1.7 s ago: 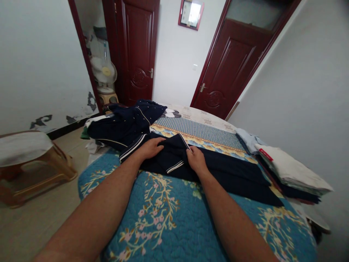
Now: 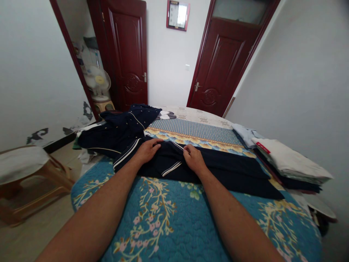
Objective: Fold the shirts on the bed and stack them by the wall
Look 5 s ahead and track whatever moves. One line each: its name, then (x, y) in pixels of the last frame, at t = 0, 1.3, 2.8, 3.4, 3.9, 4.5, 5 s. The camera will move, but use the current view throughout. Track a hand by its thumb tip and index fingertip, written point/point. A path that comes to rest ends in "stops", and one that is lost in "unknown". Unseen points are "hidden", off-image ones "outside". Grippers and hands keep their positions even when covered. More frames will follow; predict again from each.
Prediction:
left hand: (160, 145)/(163, 141) (163, 146)/(162, 141) (152, 141)/(152, 140) (148, 136)/(148, 136) (179, 158)/(178, 147) (177, 155)/(177, 146) (177, 152)/(177, 143)
right hand: (185, 150)/(183, 151) (183, 153)/(183, 153) (185, 152)/(186, 148) (185, 152)/(186, 147) (184, 150)/(185, 146) (209, 157)/(211, 150) (243, 161)/(246, 156)

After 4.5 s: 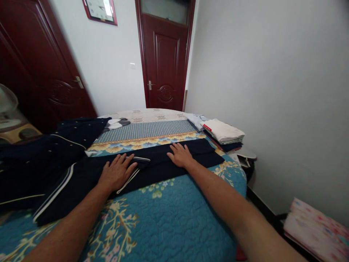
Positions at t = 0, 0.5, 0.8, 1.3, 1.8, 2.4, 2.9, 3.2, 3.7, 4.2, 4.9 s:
navy polo shirt with white-striped trim: (148, 165) (150, 165) (153, 164) (153, 164) (151, 167) (148, 167) (148, 168) (147, 167) (147, 168) (139, 170) (131, 172)
left hand: (134, 165)/(133, 155) (133, 162)/(132, 153) (146, 173)/(143, 159) (147, 177)/(144, 163) (151, 177)/(146, 163) (132, 170)/(134, 161) (140, 174)/(140, 163) stops
right hand: (167, 153)/(170, 146) (197, 145)/(199, 140) (195, 145)/(197, 139) (184, 154)/(189, 146) (205, 147)/(211, 147) (209, 147)/(215, 147) (209, 147)/(214, 148) (209, 146)/(212, 149) (209, 145)/(207, 146) (172, 151)/(172, 144) (165, 159)/(162, 159)

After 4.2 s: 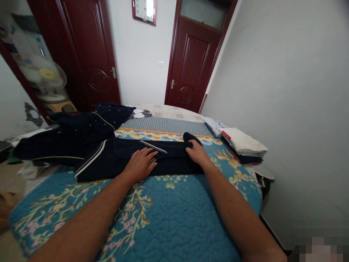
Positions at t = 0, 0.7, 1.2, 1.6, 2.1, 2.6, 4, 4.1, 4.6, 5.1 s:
navy polo shirt with white-striped trim: (155, 159) (150, 159) (150, 159) (149, 159) (149, 159) (147, 158) (147, 157) (146, 157) (147, 158) (140, 159)
left hand: (156, 163)/(158, 153) (156, 163)/(158, 153) (156, 163)/(158, 153) (156, 163)/(158, 153) (156, 163)/(158, 153) (161, 162)/(165, 149) (176, 174)/(178, 174) (168, 164)/(168, 164) (133, 149)/(135, 150) (132, 148)/(134, 148)
right hand: (189, 148)/(189, 142) (181, 154)/(178, 154) (176, 152)/(179, 144) (174, 154)/(177, 145) (174, 157)/(178, 147) (188, 150)/(194, 144) (196, 162)/(202, 153) (200, 161)/(204, 152) (200, 153)/(200, 155) (179, 139)/(184, 139)

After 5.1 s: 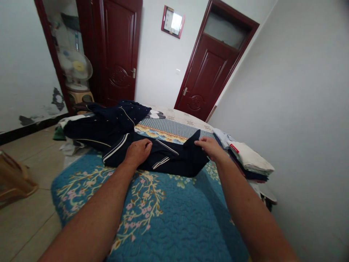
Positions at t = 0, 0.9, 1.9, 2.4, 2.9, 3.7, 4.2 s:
navy polo shirt with white-striped trim: (157, 155) (147, 152) (145, 153) (144, 151) (144, 151) (148, 152) (153, 155)
left hand: (151, 144)/(152, 144) (165, 156)/(164, 148) (156, 153)/(158, 150) (159, 159)/(162, 149) (162, 162)/(160, 150) (157, 166)/(153, 160) (151, 160)/(151, 159)
right hand: (194, 143)/(199, 144) (180, 145)/(177, 142) (158, 150)/(159, 143) (162, 147)/(162, 142) (172, 144)/(174, 141) (177, 164)/(182, 154) unknown

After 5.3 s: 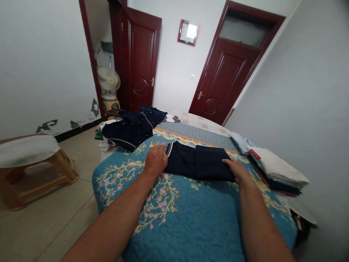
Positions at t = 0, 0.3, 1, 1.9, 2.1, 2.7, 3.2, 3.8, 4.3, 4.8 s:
navy polo shirt with white-striped trim: (196, 162) (202, 163) (178, 159) (180, 157) (180, 157) (183, 156) (185, 160) (185, 159) (185, 159) (207, 132)
left hand: (164, 154)/(167, 148) (173, 154)/(171, 148) (172, 144)/(173, 151) (180, 149)/(181, 144) (179, 148)/(178, 143) (183, 159)/(183, 149) (184, 160)/(183, 149) (181, 156)/(180, 148) (180, 154)/(179, 147) (173, 144)/(173, 139)
right hand: (221, 160)/(220, 160) (226, 160)/(225, 162) (181, 146)/(180, 146) (181, 158)/(187, 148) (181, 158)/(188, 148) (182, 165)/(188, 152) (190, 147)/(188, 147) (204, 150)/(200, 147) (191, 153)/(188, 155) (209, 147)/(209, 138)

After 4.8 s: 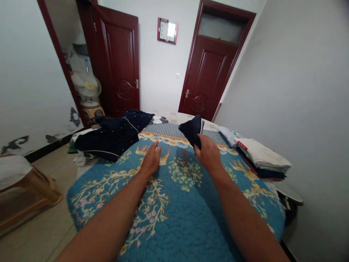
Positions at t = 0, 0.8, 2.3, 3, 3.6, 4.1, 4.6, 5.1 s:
navy polo shirt with white-striped trim: (192, 131) (189, 157) stops
left hand: (159, 148)/(159, 142) (177, 151)/(176, 144) (191, 159)/(190, 162) (188, 162)/(192, 163) (187, 163)/(190, 163) (189, 163)/(192, 162) stops
right hand: (196, 146)/(195, 136) (201, 160)/(200, 155) (201, 162)/(198, 158) (193, 164)/(194, 165) (197, 163)/(190, 156) (197, 164)/(193, 162) stops

